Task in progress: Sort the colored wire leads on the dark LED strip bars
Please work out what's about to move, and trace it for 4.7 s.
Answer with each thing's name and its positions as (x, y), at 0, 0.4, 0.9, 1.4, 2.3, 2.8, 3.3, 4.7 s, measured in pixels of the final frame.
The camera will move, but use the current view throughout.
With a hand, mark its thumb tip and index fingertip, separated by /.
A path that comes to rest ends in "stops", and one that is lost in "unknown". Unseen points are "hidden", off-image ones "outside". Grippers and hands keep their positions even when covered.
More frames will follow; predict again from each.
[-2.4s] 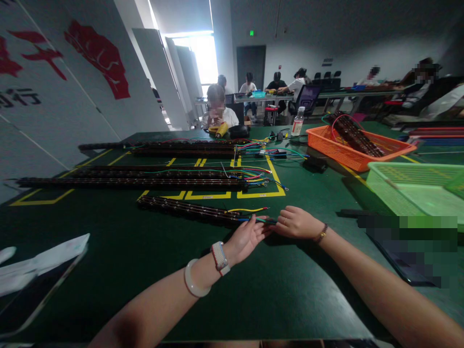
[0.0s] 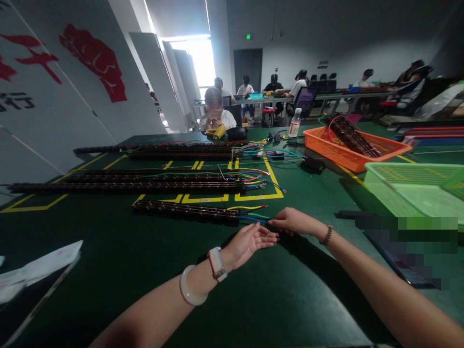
left hand: (260, 224)/(269, 231) (262, 225)/(269, 233) (262, 226)/(269, 233) (262, 226)/(269, 234) (251, 217)/(261, 221) (252, 218)/(256, 220) (249, 216)/(261, 223) (255, 219)/(265, 222)
right hand: (268, 223)/(280, 233) (268, 223)/(281, 229) (268, 212)/(280, 222) (252, 220)/(250, 204) (252, 224)/(256, 226) (254, 232)/(251, 225) (267, 236)/(270, 233) (264, 206)/(261, 205)

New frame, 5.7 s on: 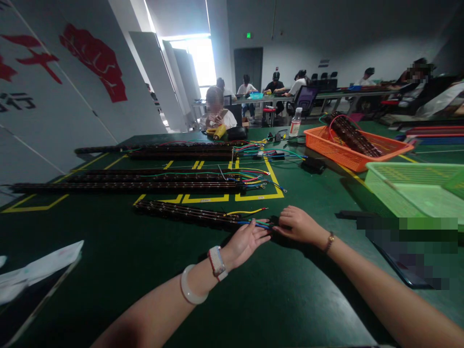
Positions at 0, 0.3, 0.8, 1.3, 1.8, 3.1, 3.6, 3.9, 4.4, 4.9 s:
left hand: (257, 220)/(266, 223) (256, 219)/(266, 229) (254, 218)/(263, 229) (254, 217)/(264, 228) (255, 216)/(267, 226) (264, 225)/(268, 235) (285, 286)/(285, 292) unknown
right hand: (275, 228)/(284, 230) (274, 218)/(283, 218) (269, 212)/(278, 212) (272, 232)/(277, 231) (274, 235)/(265, 228) (273, 230)/(266, 227) (268, 240)/(259, 234) (256, 274)/(244, 264) (247, 311)/(229, 290) (255, 257)/(246, 237)

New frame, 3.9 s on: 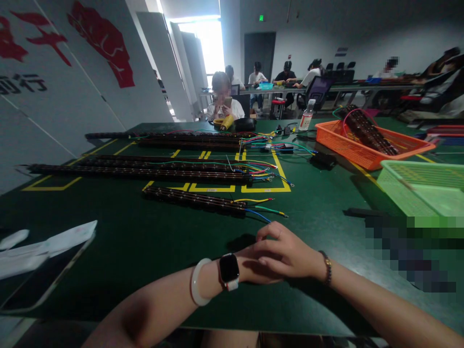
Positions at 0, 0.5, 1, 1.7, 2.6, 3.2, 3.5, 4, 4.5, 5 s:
right hand: (262, 263)/(250, 252) (252, 296)/(234, 275) (261, 247)/(253, 227) (261, 212)/(266, 215) (255, 215)/(251, 211) (270, 205)/(276, 205) (271, 217)/(277, 215) (271, 207)/(275, 208) (267, 197)/(268, 198) (277, 205)/(279, 211)

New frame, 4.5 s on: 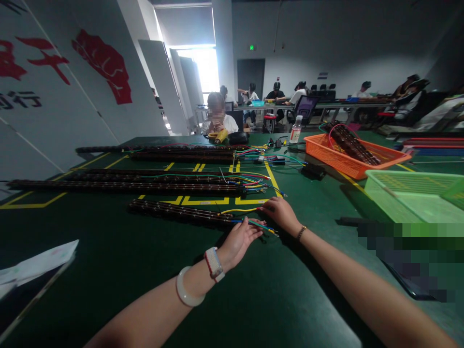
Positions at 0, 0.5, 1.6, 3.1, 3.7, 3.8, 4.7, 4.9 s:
short dark LED strip bar bundle with colored leads: (186, 213) (188, 213) (186, 212) (186, 212) (187, 210) (186, 209) (190, 204) (192, 202)
left hand: (249, 218)/(256, 222) (248, 215)/(258, 221) (249, 217)/(257, 220) (267, 231)/(272, 252) (268, 240)/(270, 252) (239, 232)/(235, 229) (205, 206)/(174, 193) (206, 203)/(175, 191)
right hand: (261, 209)/(263, 209) (271, 217)/(274, 223) (270, 212)/(273, 213) (266, 232)/(261, 231) (274, 212)/(272, 214) stops

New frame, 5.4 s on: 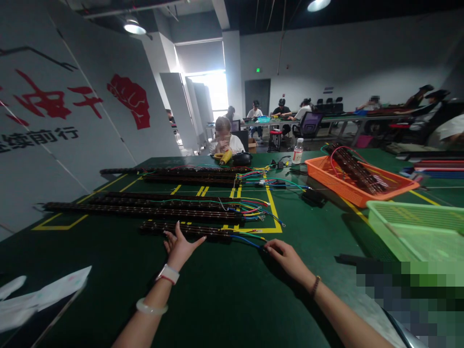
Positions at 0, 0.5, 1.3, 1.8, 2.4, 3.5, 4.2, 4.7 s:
short dark LED strip bar bundle with colored leads: (190, 230) (191, 224) (191, 225) (192, 225) (194, 224) (194, 212) stops
long dark LED strip bar bundle with white zip tie: (171, 200) (171, 200) (173, 201) (173, 201) (176, 198) (166, 190) (163, 210) (149, 229)
left hand: (204, 235)/(176, 223) (207, 230)/(178, 219) (208, 230)/(180, 217) (208, 230)/(180, 216) (208, 228)/(181, 213) (182, 200)/(179, 200) (165, 204)/(176, 201) (155, 234)/(157, 234)
right hand: (268, 248)/(265, 248) (260, 224)/(256, 222) (239, 201)/(246, 206) (243, 203)/(248, 206) (246, 200)/(251, 205) (230, 184)/(235, 194) (233, 214)/(237, 225) (233, 234)/(238, 244)

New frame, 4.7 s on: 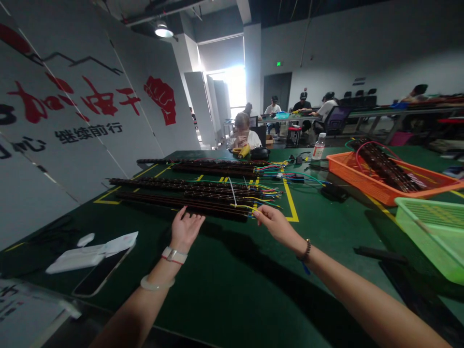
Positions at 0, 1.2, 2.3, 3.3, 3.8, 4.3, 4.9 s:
left hand: (188, 208)/(190, 209) (281, 249)/(287, 252) (268, 229)/(277, 234) (269, 230)/(274, 234) (266, 228)/(273, 234) stops
right hand: (255, 212)/(258, 221) (266, 232)/(272, 239) (269, 236)/(272, 238) (277, 241)/(280, 242) (279, 250)/(277, 248) (283, 244)/(285, 246) (281, 225)/(282, 226)

